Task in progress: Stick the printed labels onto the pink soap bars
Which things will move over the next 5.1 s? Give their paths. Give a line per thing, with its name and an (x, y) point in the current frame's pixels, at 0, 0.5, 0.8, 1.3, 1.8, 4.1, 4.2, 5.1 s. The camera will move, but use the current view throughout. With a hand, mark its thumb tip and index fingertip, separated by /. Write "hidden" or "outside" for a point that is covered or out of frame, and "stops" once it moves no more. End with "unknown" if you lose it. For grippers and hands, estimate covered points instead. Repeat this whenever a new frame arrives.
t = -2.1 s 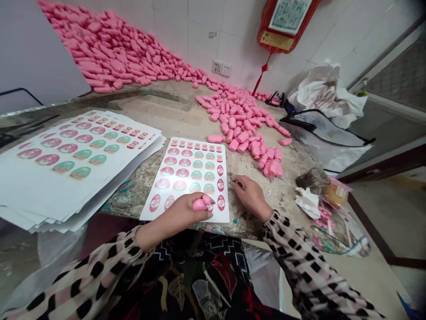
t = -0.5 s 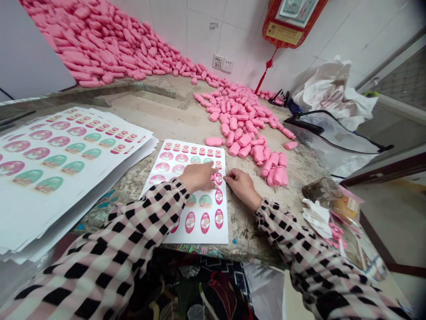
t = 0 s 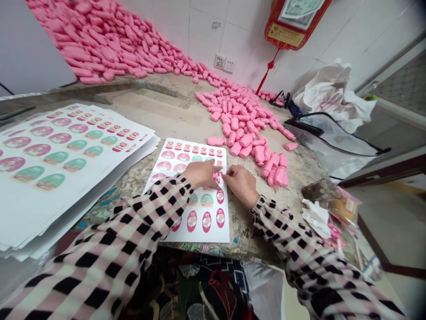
pink soap bar: (215, 177) (213, 172) (203, 181) (208, 186) (209, 187) hidden hidden hidden
pink soap bar: (280, 175) (280, 175) (280, 175) (280, 175) (280, 175) (277, 173) (243, 185) (211, 208)
pink oval label: (220, 178) (230, 174) (219, 182) (210, 186) (210, 186) hidden hidden hidden
left hand: (221, 189)/(222, 168) (222, 182)/(219, 163) (202, 155)/(213, 168) (207, 163)/(221, 174) (208, 161)/(223, 175) unknown
right hand: (226, 175)/(228, 178) (235, 172)/(239, 177) (226, 180)/(231, 184) (217, 184)/(221, 187) (217, 185)/(221, 188) (276, 180)/(284, 172) (249, 191)/(250, 181) (231, 193)/(230, 195)

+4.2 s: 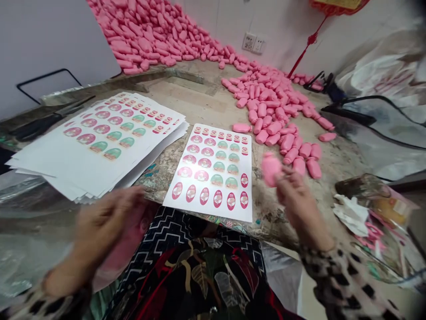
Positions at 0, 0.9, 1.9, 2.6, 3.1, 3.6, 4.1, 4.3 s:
pink soap bar: (271, 169) (240, 187) (239, 182) (242, 179) (241, 179) (240, 179) (233, 182) (233, 185)
pink oval label: (244, 180) (244, 180) (244, 180) (244, 180) (244, 180) (245, 179) (253, 181) (242, 185)
left hand: (136, 195)/(140, 190) (240, 194)/(239, 190) (240, 189)/(239, 179) (243, 193)/(244, 172) (245, 194)/(244, 172) (245, 195)/(245, 169) (238, 165)/(242, 171) (231, 162)/(241, 172)
right hand: (278, 175)/(278, 167) (255, 178)/(254, 180) (252, 179)/(252, 182) (251, 176)/(254, 180) (251, 178)/(254, 180) (251, 178)/(253, 182) (259, 180)/(261, 184) (251, 184)/(253, 188)

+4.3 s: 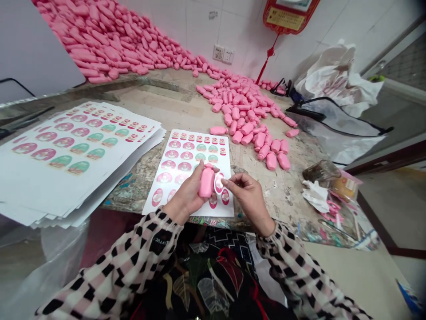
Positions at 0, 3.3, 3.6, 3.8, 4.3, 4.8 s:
pink soap bar: (272, 161) (273, 155) (245, 180) (204, 218) (218, 214) (218, 222)
right hand: (226, 180)/(229, 184) (270, 162)/(275, 162) unknown

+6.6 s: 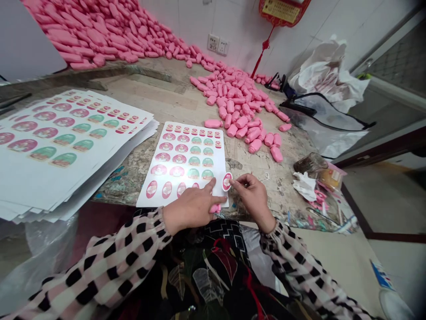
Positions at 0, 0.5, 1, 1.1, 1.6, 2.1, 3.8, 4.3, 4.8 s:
pink soap bar: (215, 208) (200, 196) (202, 195) (202, 196) (203, 196) (202, 196) hidden hidden hidden
pink soap bar: (276, 154) (276, 154) (276, 154) (276, 154) (276, 154) (276, 154) (276, 149) (197, 214) (180, 208)
pink oval label: (227, 181) (208, 194) (204, 194) (204, 195) (204, 195) (203, 195) hidden hidden hidden
left hand: (215, 214)/(227, 200) (199, 171)/(211, 179) (196, 172)/(215, 180) (197, 172)/(215, 180) stops
right hand: (232, 180)/(236, 185) (215, 193)/(221, 197) (210, 194)/(216, 198) (210, 193)/(216, 198) (211, 194)/(217, 197) (211, 197)/(215, 198) (274, 154)/(277, 157) (199, 215)/(200, 200) (222, 187)/(220, 188)

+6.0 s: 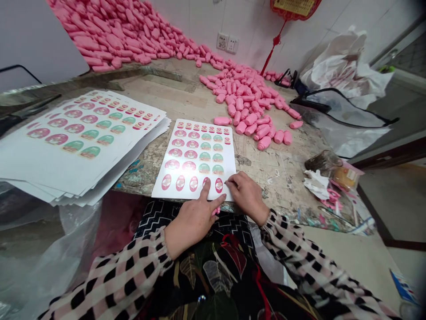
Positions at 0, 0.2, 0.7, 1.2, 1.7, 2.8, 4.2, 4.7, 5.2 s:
pink soap bar: (216, 210) (216, 210) (216, 210) (215, 211) (213, 213) (188, 213) (198, 206) hidden hidden
pink soap bar: (264, 143) (264, 143) (264, 143) (264, 143) (264, 143) (264, 143) (264, 143) (264, 144) (242, 152)
pink oval label: (219, 185) (219, 185) (219, 185) (219, 185) (217, 184) (199, 206) (195, 205) hidden hidden
left hand: (213, 216)/(224, 196) (213, 217)/(224, 196) (213, 217)/(224, 196) (213, 217)/(226, 194) (214, 216)/(225, 193) (190, 179)/(208, 187) (205, 205)/(203, 191) unknown
right hand: (229, 183)/(228, 185) (229, 181)/(228, 184) (227, 184)/(227, 186) (224, 184)/(227, 187) (223, 181)/(227, 185) (205, 204)/(211, 205) (210, 198)/(213, 199) (262, 139)/(268, 138) (242, 158)/(245, 150)

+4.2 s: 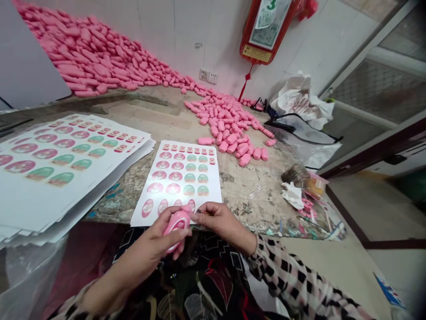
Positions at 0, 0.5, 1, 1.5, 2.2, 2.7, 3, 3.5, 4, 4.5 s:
pink soap bar: (245, 160) (245, 161) (225, 170) (178, 251) (185, 237) (188, 238) (189, 238) (189, 238) (189, 238) (153, 235)
right hand: (194, 219)/(197, 220) (243, 157)/(249, 155) (225, 176)/(228, 168) (192, 231)/(186, 221) (200, 203)/(202, 204) (200, 204)/(201, 206) (200, 206)/(200, 208) (196, 205)/(200, 209) (197, 200)/(200, 203) (198, 198)/(202, 200)

